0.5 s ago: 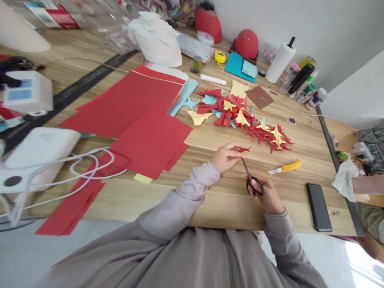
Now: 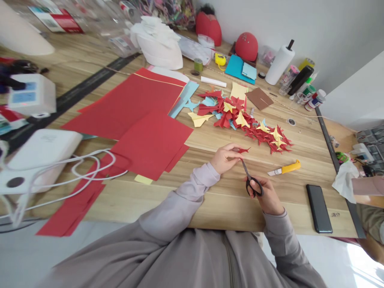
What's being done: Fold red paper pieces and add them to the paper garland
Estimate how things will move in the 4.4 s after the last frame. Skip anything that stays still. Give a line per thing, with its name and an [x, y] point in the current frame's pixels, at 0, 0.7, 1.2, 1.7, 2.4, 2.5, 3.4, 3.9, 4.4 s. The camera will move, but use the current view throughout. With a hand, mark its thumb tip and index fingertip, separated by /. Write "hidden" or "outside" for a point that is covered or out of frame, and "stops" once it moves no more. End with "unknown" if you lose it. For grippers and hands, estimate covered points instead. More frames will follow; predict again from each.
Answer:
small folded red paper piece: [241, 150] [238, 147] [236, 144] [235, 145] [238, 152] [238, 154] [239, 149] stops
black-handled scissors: [250, 180] [260, 167] [265, 162] [270, 165] stops
left hand: [241, 158]/[246, 159] [241, 154]/[243, 151] [239, 148]/[238, 144] [235, 146]/[234, 141] [234, 156]/[237, 151] [236, 159]/[243, 156] [240, 154]/[241, 149] [241, 155]/[239, 152] [243, 155]/[239, 153]
right hand: [250, 181]/[244, 181] [258, 174]/[259, 166] [244, 156]/[242, 156] [237, 153]/[238, 152] [247, 152]/[247, 151] [248, 152]/[248, 151] [240, 154]/[238, 151] [241, 153]/[239, 154] [241, 154]/[239, 154]

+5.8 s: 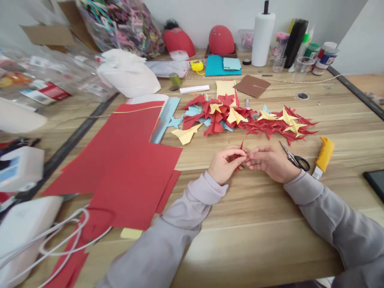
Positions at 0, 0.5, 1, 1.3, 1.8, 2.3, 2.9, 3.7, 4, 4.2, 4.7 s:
left hand: [249, 158]/[247, 157] [247, 159]/[247, 141] [246, 154]/[236, 130] [247, 158]/[253, 145] [249, 157]/[249, 152] [250, 163]/[248, 152] [245, 156]/[249, 150] [250, 160]/[250, 149] [252, 162]/[251, 150] stops

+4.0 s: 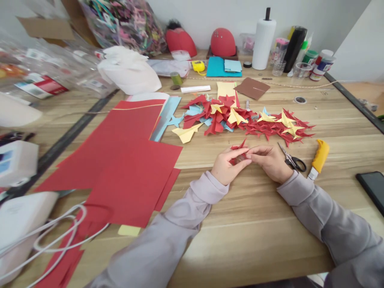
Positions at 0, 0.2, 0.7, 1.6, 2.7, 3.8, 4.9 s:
left hand: [251, 162]/[251, 150] [251, 161]/[251, 150] [247, 157]/[249, 152] [246, 156]/[244, 154] [244, 155]/[243, 153] [246, 157]/[244, 154] [247, 156]/[244, 152]
right hand: [247, 157]/[246, 154] [248, 157]/[246, 155] [247, 157]/[247, 155] [245, 158]/[244, 157] [244, 158]/[243, 156] [245, 159]/[243, 158] [248, 155]/[250, 147]

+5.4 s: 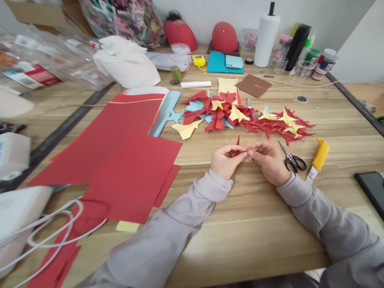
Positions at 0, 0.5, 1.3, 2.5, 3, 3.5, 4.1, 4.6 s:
small folded red paper piece: [239, 147] [236, 146] [238, 149] [236, 149] [237, 148] [238, 147] [246, 142] [245, 142]
left hand: [249, 154]/[246, 150] [246, 151]/[243, 148] [247, 152]/[247, 150] [245, 155]/[247, 140] [247, 154]/[243, 131] [248, 152]/[225, 122] [248, 151]/[235, 129] [247, 149]/[239, 135]
right hand: [248, 153]/[251, 148] [246, 151]/[245, 153] stops

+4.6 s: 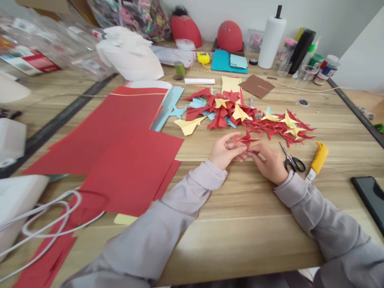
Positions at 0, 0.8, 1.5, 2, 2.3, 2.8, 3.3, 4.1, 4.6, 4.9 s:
left hand: [249, 148]/[241, 134] [249, 148]/[242, 135] [250, 152]/[242, 135] [250, 152]/[242, 136] [250, 152]/[242, 136] [248, 151]/[242, 137] [249, 151]/[242, 138] [248, 151]/[240, 136] [251, 154]/[242, 136] [240, 151]/[241, 137]

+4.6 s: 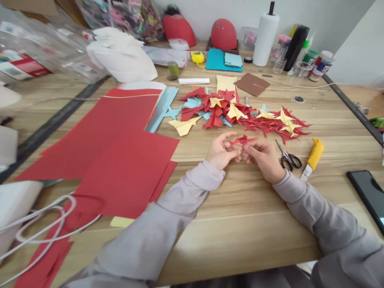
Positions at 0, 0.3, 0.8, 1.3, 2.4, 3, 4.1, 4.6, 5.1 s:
small folded red paper piece: [244, 141] [243, 141] [242, 150] [235, 143] [234, 142] [234, 140] [237, 140] [246, 137] [247, 136]
left hand: [246, 152]/[237, 134] [235, 149]/[236, 135] [247, 157]/[245, 142] [242, 146]/[237, 141] [243, 145]/[236, 142] [241, 142]/[236, 139] [245, 142]/[238, 140] [245, 143]/[241, 139] [242, 143]/[238, 143]
right hand: [244, 145]/[245, 150] [246, 147]/[250, 153] [245, 156]/[247, 158] [238, 153]/[244, 153] [243, 148]/[245, 152] [243, 149]/[247, 148] [242, 149]/[240, 146] [252, 141]/[250, 145] [255, 141]/[252, 145]

